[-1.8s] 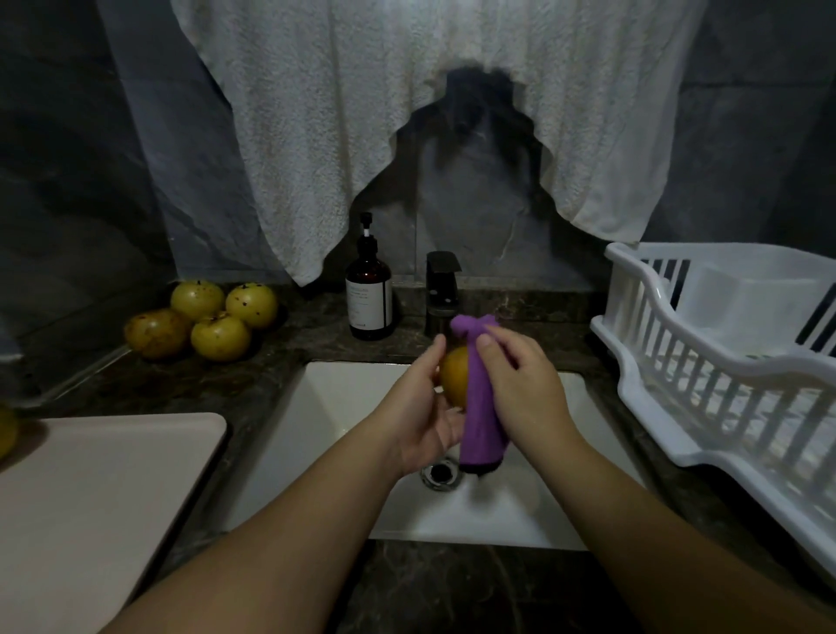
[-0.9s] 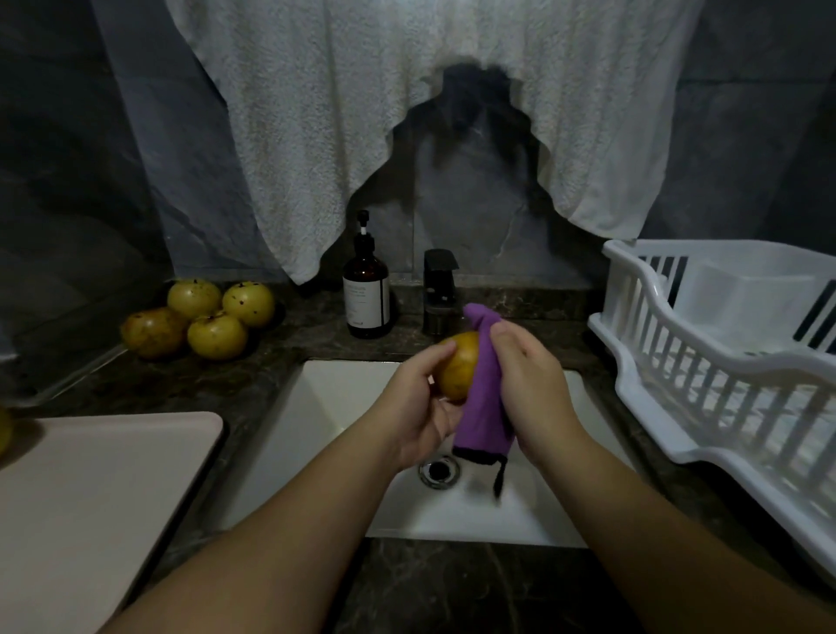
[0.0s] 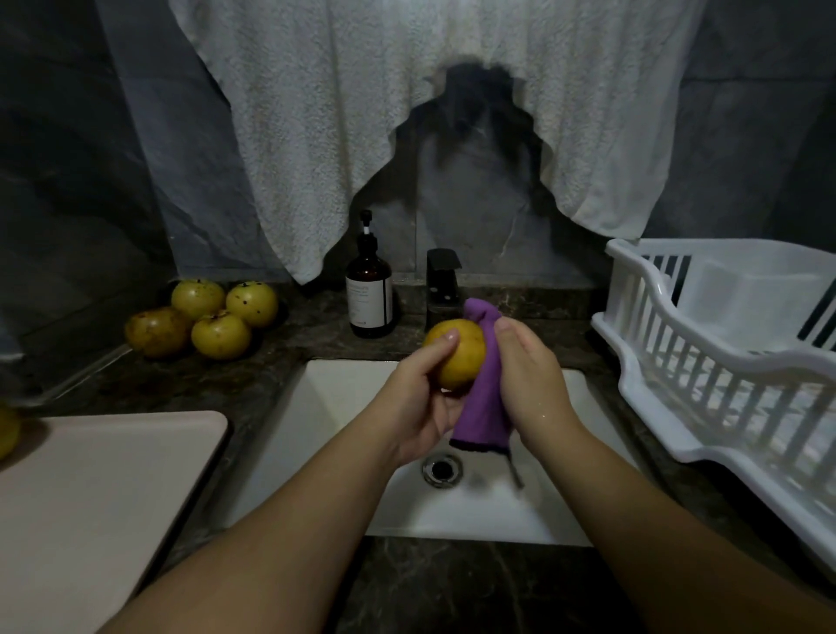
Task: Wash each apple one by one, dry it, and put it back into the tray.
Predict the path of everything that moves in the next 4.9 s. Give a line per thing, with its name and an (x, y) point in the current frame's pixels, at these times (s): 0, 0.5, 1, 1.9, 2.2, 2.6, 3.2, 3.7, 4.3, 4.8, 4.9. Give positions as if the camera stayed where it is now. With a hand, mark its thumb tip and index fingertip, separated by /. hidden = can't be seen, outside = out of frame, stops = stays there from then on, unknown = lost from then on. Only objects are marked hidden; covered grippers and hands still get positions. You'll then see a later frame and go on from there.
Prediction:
purple cloth: (486, 386) (481, 393) (485, 390) (496, 392) (493, 389) (476, 386) (480, 387) (595, 286) (751, 299) (698, 337) (685, 340)
brownish-yellow apple: (455, 353) (441, 352) (447, 351) (470, 373) (466, 367) (456, 367) (456, 349) (539, 279) (633, 310) (566, 318) (552, 325)
left hand: (466, 337)/(477, 349) (438, 322)/(477, 341) (438, 321)/(471, 336) (479, 353)/(491, 368) (462, 330)/(499, 359) (455, 326)/(491, 348) (464, 317)/(481, 331) (546, 235)/(553, 260) (652, 260)/(648, 290) (573, 268)/(574, 319) (548, 271)/(562, 333)
right hand: (497, 317)/(471, 316) (482, 327)/(470, 318) (475, 333)/(485, 310) (493, 320)/(470, 315) (492, 318)/(470, 310) (480, 321)/(460, 305) (474, 313)/(481, 290) (600, 207)/(590, 239) (689, 274)/(669, 283) (694, 366)/(683, 359) (700, 360)/(684, 360)

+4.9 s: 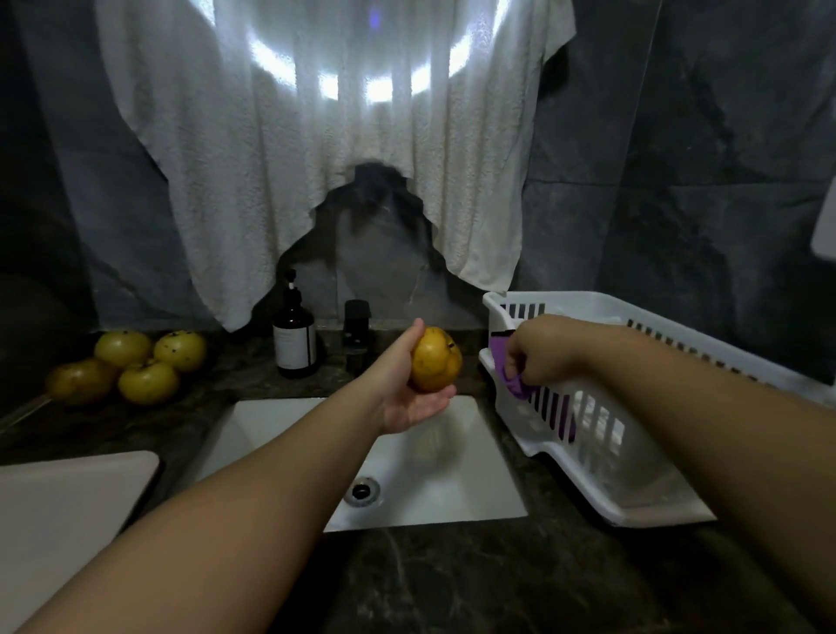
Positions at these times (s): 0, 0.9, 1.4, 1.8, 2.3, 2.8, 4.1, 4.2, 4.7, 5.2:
purple cloth: (506, 366) (486, 360) stops
brownish-yellow apple: (434, 359) (143, 406) outside (4, 474) (17, 480) stops
small yellow apple: (149, 382) (149, 382) (149, 382) (149, 382) (149, 382) (159, 379) (331, 396) (339, 395) (352, 396) (362, 398)
left hand: (426, 321)/(443, 365) (47, 392)/(104, 431) outside outside outside/(10, 375) (126, 311)/(122, 348) (341, 381)/(328, 383) (350, 380)/(338, 384) (361, 380)/(352, 387) (369, 384)/(364, 388)
right hand: (528, 380)/(518, 380) (105, 440)/(153, 362) outside/(13, 429) outside/(22, 429) (76, 400)/(105, 349) (137, 395)/(180, 355) (361, 324)/(367, 322) (361, 325)/(367, 321) (361, 329)/(361, 311) (381, 341)/(386, 363)

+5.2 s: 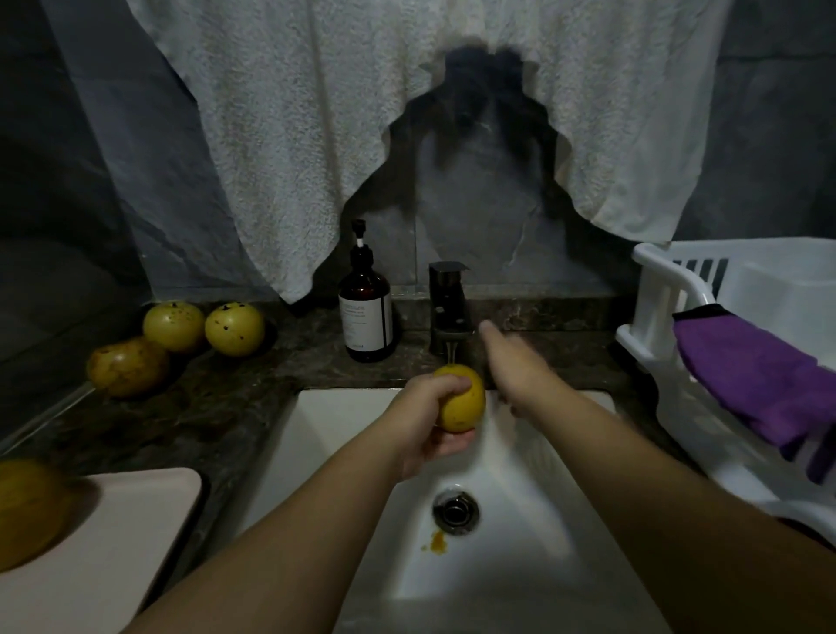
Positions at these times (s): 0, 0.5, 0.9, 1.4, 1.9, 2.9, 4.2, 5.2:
small yellow apple: (457, 397) (461, 413) (464, 413) (458, 410) (458, 409) (455, 405) (448, 403) (445, 398)
left hand: (468, 380)/(459, 383) (445, 356)/(457, 391) (452, 359)/(458, 390) (444, 354)/(454, 390) (445, 360)/(464, 410) (445, 355)/(454, 388) (450, 356)/(448, 378) (431, 350)/(444, 368)
right hand: (482, 318)/(484, 346) (460, 361)/(453, 386) (463, 365)/(457, 401) (461, 365)/(457, 393) (455, 368)/(459, 384) (460, 355)/(452, 371) (458, 352)/(443, 374) (446, 351)/(439, 365)

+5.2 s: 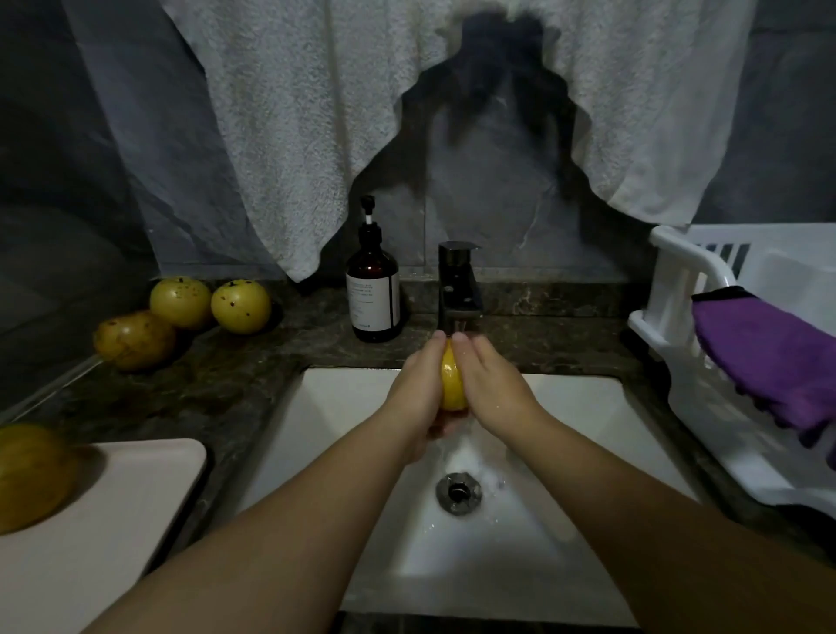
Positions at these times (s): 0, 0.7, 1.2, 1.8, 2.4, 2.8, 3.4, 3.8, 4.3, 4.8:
small yellow apple: (452, 379) (463, 389) (464, 392) (462, 384) (459, 387) (463, 381) (468, 387) (464, 383) (464, 380) (462, 387)
left hand: (440, 329)/(451, 349) (454, 359)/(473, 376) (461, 362)/(467, 371) (455, 353)/(471, 370) (453, 361)/(464, 370) (454, 347)/(459, 373) (454, 345)/(459, 355) (445, 340)/(454, 355) (463, 335)/(459, 345) (452, 331)/(466, 365)
right hand: (454, 331)/(446, 346) (453, 406)/(457, 363) (455, 408)/(462, 363) (449, 415)/(455, 353) (455, 421)/(452, 357) (457, 387)/(469, 350) (467, 339)/(466, 353) (461, 338)/(460, 344) (466, 338)/(456, 372) (462, 332)/(459, 356)

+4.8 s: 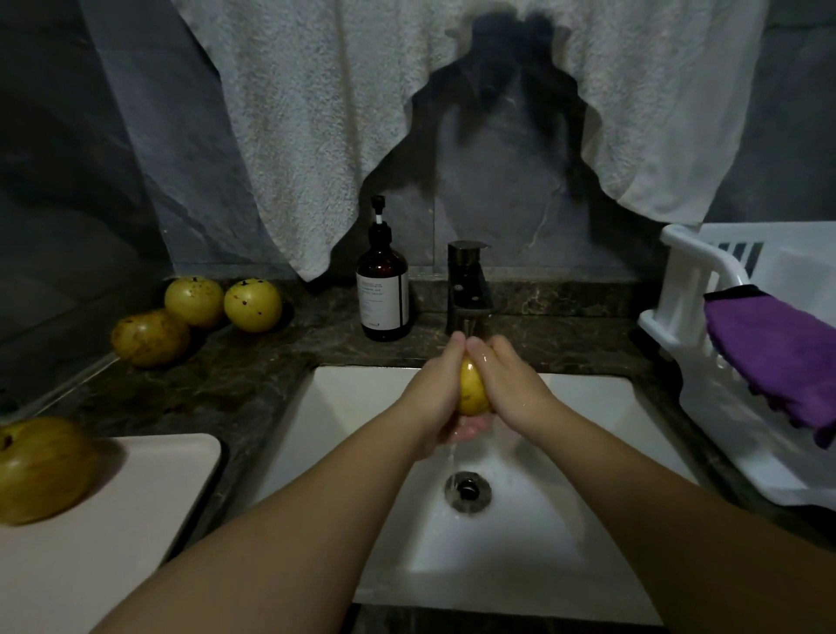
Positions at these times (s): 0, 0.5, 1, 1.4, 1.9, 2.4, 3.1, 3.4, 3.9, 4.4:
small yellow apple: (472, 386) (471, 378) (464, 380) (467, 387) (470, 381) (471, 380) (470, 367) (475, 377) (471, 379) (468, 372)
left hand: (461, 329)/(476, 363) (459, 325)/(464, 354) (458, 329)/(458, 349) (457, 331)/(464, 363) (462, 337)/(461, 359) (451, 335)/(469, 362) (452, 349)/(472, 365) (461, 334)/(464, 349) (472, 351)/(467, 355) (473, 355)/(466, 358)
right hand: (472, 331)/(468, 355) (470, 328)/(464, 355) (470, 331)/(459, 358) (469, 338)/(466, 362) (478, 335)/(462, 376) (449, 358)/(468, 342) (453, 380)/(473, 325) (474, 338)/(459, 368) (474, 348)/(476, 349) (476, 346)/(489, 302)

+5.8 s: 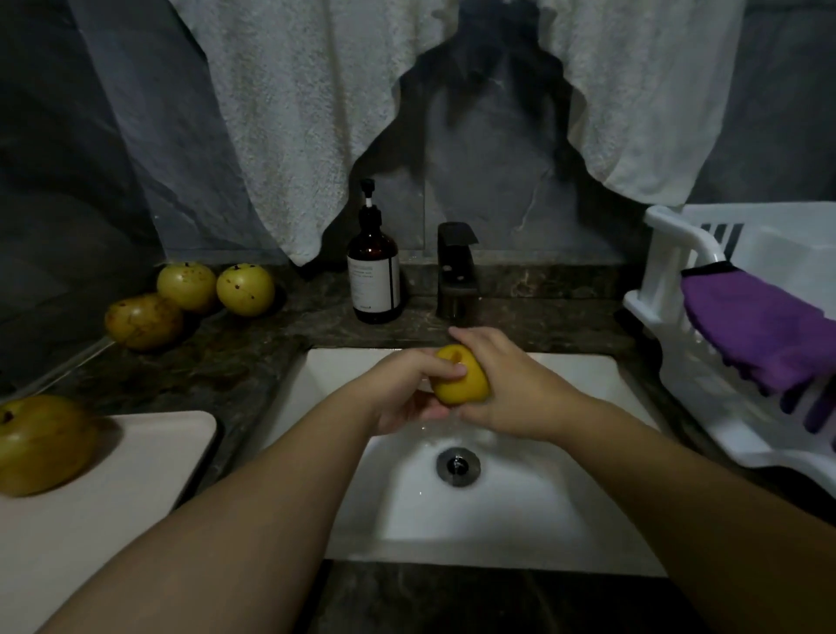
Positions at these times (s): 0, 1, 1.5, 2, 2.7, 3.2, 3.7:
small yellow apple: (460, 375) (483, 357) (479, 367) (454, 367) (416, 333) (363, 303) (364, 306)
left hand: (467, 373)/(472, 362) (420, 380)/(415, 372) (478, 422)/(479, 325) (458, 409)/(450, 336) (429, 371)/(408, 298) (396, 326)/(344, 286) (396, 325)/(346, 286)
right hand: (450, 410)/(447, 328) (472, 386)/(479, 327) (465, 403)/(470, 330) (523, 384)/(520, 379) (452, 260)/(443, 271) (364, 169)/(354, 209) (364, 185)/(349, 189)

